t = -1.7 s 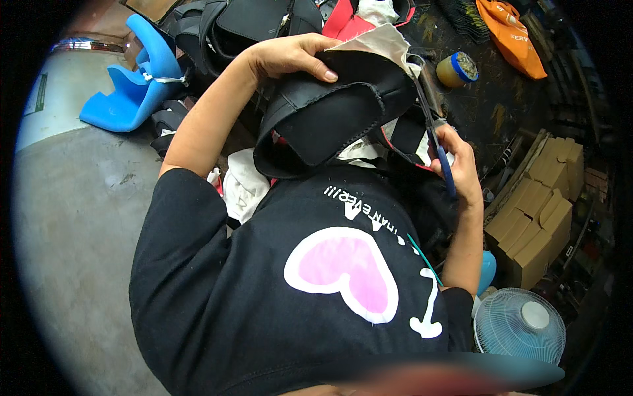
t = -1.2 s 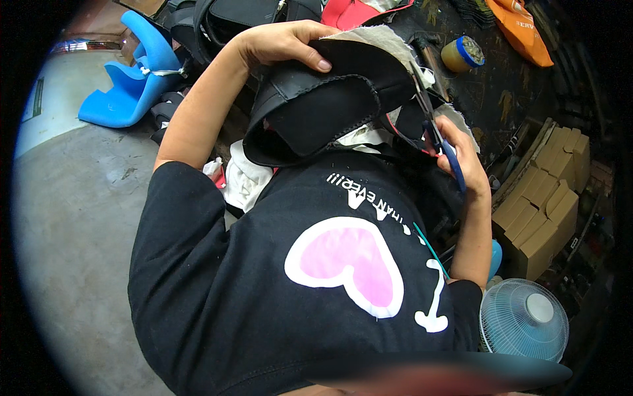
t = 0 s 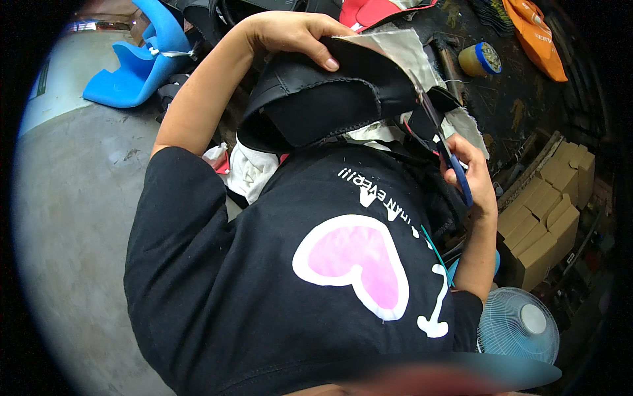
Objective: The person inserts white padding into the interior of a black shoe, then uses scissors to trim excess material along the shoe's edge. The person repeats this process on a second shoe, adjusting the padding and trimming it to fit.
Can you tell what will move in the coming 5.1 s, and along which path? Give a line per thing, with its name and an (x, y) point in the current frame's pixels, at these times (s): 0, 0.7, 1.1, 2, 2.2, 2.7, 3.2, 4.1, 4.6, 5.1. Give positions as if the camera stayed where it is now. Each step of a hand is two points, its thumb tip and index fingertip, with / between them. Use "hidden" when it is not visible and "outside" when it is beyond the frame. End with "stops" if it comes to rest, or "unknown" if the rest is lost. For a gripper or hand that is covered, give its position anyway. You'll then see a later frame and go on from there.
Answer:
black shoe upper with white lining: (326, 95) (312, 101) (322, 110) (332, 118) (341, 116) (359, 123) (353, 124) (370, 99) (384, 103) (292, 151)
blue-handled scissors: (445, 144) (440, 148) (433, 145) (433, 148) (439, 150) (442, 150) (449, 151) (475, 124) (464, 86) (525, 123)
left hand: (330, 72)/(364, 54) (334, 88)/(375, 78) (347, 102)/(366, 99) (357, 118)/(396, 99) (359, 110)/(397, 88) (363, 111)/(398, 85) (359, 113)/(401, 83) (384, 77)/(397, 72) (363, 57)/(363, 39) (301, 138)/(313, 101)
right hand: (443, 176)/(445, 158) (437, 177)/(451, 163) (429, 172)/(450, 158) (431, 173)/(447, 163) (434, 171)/(440, 164) (444, 173)/(450, 163) (451, 176)/(452, 168) (471, 155)/(459, 144) (435, 94)/(445, 92) (516, 114)/(513, 119)

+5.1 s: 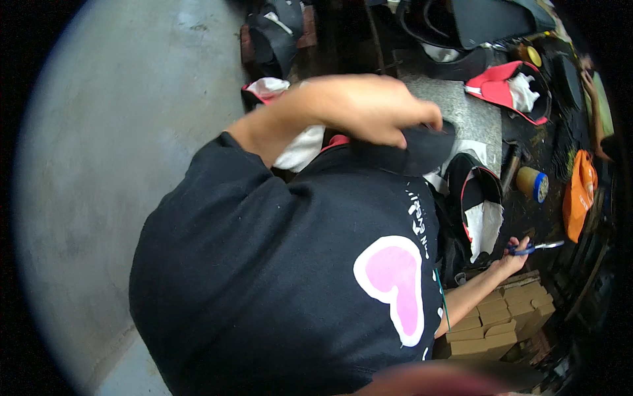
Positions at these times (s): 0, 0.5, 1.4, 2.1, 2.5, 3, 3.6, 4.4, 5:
black shoe upper with white lining: (405, 148) (258, 31) (409, 55) stops
black shoe upper with white lining: (475, 203) (475, 203) (475, 203) (497, 185) (477, 158) (493, 164) (509, 179) (516, 165) (517, 161)
blue-handled scissors: (529, 248) (525, 244) (500, 240) (502, 236) (511, 237) (501, 236) (518, 246) (494, 241) (506, 231)
left hand: (400, 140)/(434, 123) (265, 41)/(270, 31) (420, 97)/(437, 96) (490, 145)/(495, 149) (455, 136)/(458, 127) (456, 192)/(464, 178) (462, 195)/(472, 190) (492, 174)/(510, 161) (499, 167)/(515, 157)
right hand: (528, 238)/(523, 239) (524, 233)/(517, 238) (490, 243)/(497, 247) (487, 241)/(492, 243) (490, 221)/(497, 220) (486, 240)/(495, 247) (526, 208)/(516, 185) (482, 243)/(485, 252) (484, 246)/(511, 250)

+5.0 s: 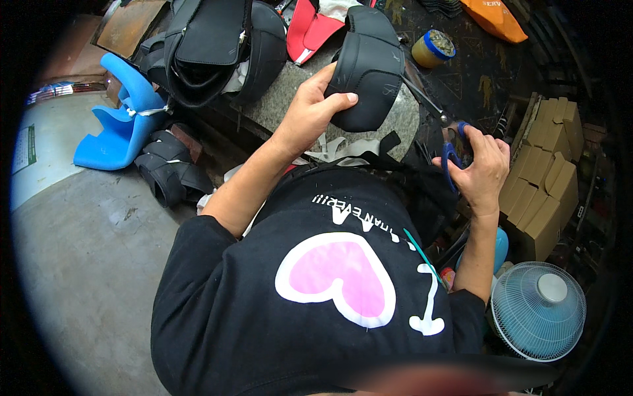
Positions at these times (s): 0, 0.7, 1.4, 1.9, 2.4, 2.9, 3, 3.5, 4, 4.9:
black shoe upper with white lining: (368, 69) (372, 81) (385, 106) (367, 100) (359, 92) (348, 105) (349, 107) (321, 93) (303, 78) (314, 103)
blue-handled scissors: (443, 121) (444, 118) (459, 88) (445, 84) (463, 80) (446, 77) (444, 78) (447, 58) (392, 106) (410, 116)
left hand: (354, 98)/(364, 69) (343, 120)/(355, 87) (351, 61)/(369, 63) (348, 85)/(368, 76) (352, 76)/(381, 35) (346, 99)/(344, 89) (344, 98)/(350, 83) (312, 52)/(330, 29) (272, 41)/outside (299, 70)/(334, 38)
right hand: (437, 157)/(464, 130) (436, 133)/(447, 132) (432, 122)/(420, 82) (411, 107)/(416, 80) (421, 90)/(440, 77) (403, 87)/(427, 83) (402, 88)/(425, 84) (405, 69)/(425, 62) (387, 141)/(385, 118) (394, 146)/(407, 120)

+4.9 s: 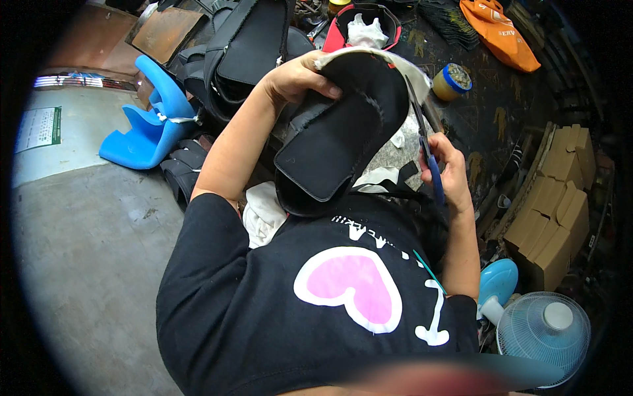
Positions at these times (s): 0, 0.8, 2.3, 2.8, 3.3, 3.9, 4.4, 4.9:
black shoe upper with white lining: (341, 131) (342, 143) (335, 156) (334, 155) (341, 156) (340, 159) (342, 168) (338, 170)
blue-handled scissors: (426, 147) (423, 156) (438, 177) (440, 182) (446, 178) (442, 185) (435, 189) (430, 189)
left hand: (329, 99)/(361, 71) (331, 106)/(361, 72) (346, 131)/(370, 123) (355, 136)/(377, 127) (359, 141)/(369, 137) (338, 157)/(351, 140) (335, 165)/(364, 152) (333, 167)/(367, 156)
right hand: (411, 174)/(423, 150) (411, 181)/(421, 157) (440, 200)/(436, 190) (439, 202)/(447, 191) (442, 196)/(447, 194) (438, 198)/(450, 199) (430, 205)/(444, 193) (425, 205)/(437, 199)

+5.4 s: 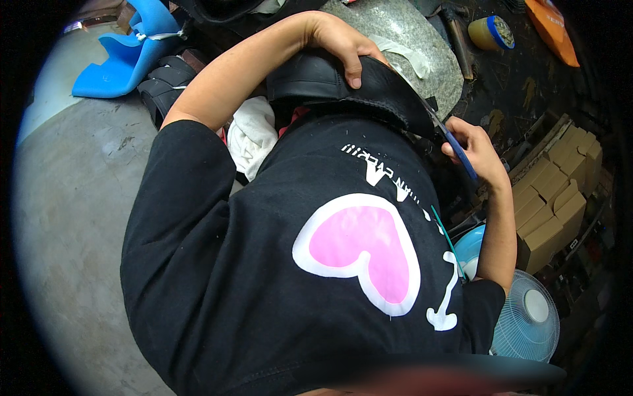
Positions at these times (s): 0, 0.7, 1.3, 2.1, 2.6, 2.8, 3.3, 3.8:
black shoe upper with white lining: (351, 91) (401, 46) (351, 81) (161, 113) (154, 113) (156, 124) stops
blue-handled scissors: (445, 133) (491, 120) (488, 107) (491, 109) (488, 111) (488, 111) (488, 110) (494, 109)
left hand: (347, 90)/(379, 88) (375, 37)/(362, 7) (385, 112)/(369, 97) (170, 126)/(165, 121) (172, 107)/(154, 104) (196, 45)/(161, 41) (269, 6)/outside outside
right hand: (437, 147)/(451, 143) (484, 128)/(491, 140) (486, 117)/(495, 120) (489, 113)/(496, 117) (489, 117)/(495, 120) (489, 119)/(494, 121) (485, 118)/(491, 119) (460, 86)/(461, 79)

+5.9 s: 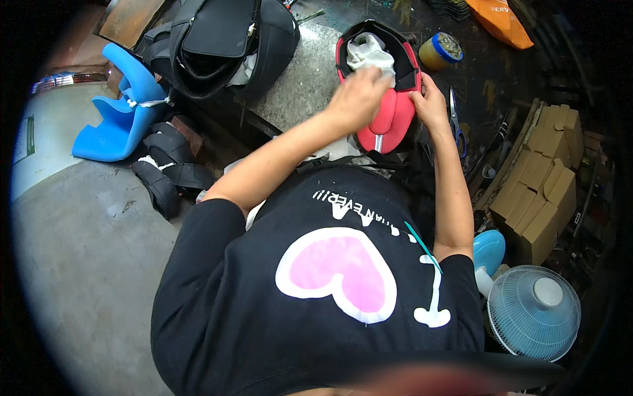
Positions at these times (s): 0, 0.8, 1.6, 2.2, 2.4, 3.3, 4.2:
red-lined shoe upper with white padding: (379, 87) (382, 85) (382, 90) (384, 105) (385, 111) (387, 110) (382, 112)
left hand: (375, 95)/(389, 78) (382, 84)/(389, 61) (381, 92)/(389, 69) (372, 92)/(376, 86) (374, 102)/(391, 96) (387, 103)/(399, 97) (391, 136)/(390, 92)
right hand: (407, 88)/(411, 71) (412, 86)/(416, 66) (415, 99)/(416, 90) (393, 117)/(388, 98) (400, 130)/(395, 119) (419, 135)/(423, 135) (412, 123)/(414, 128)

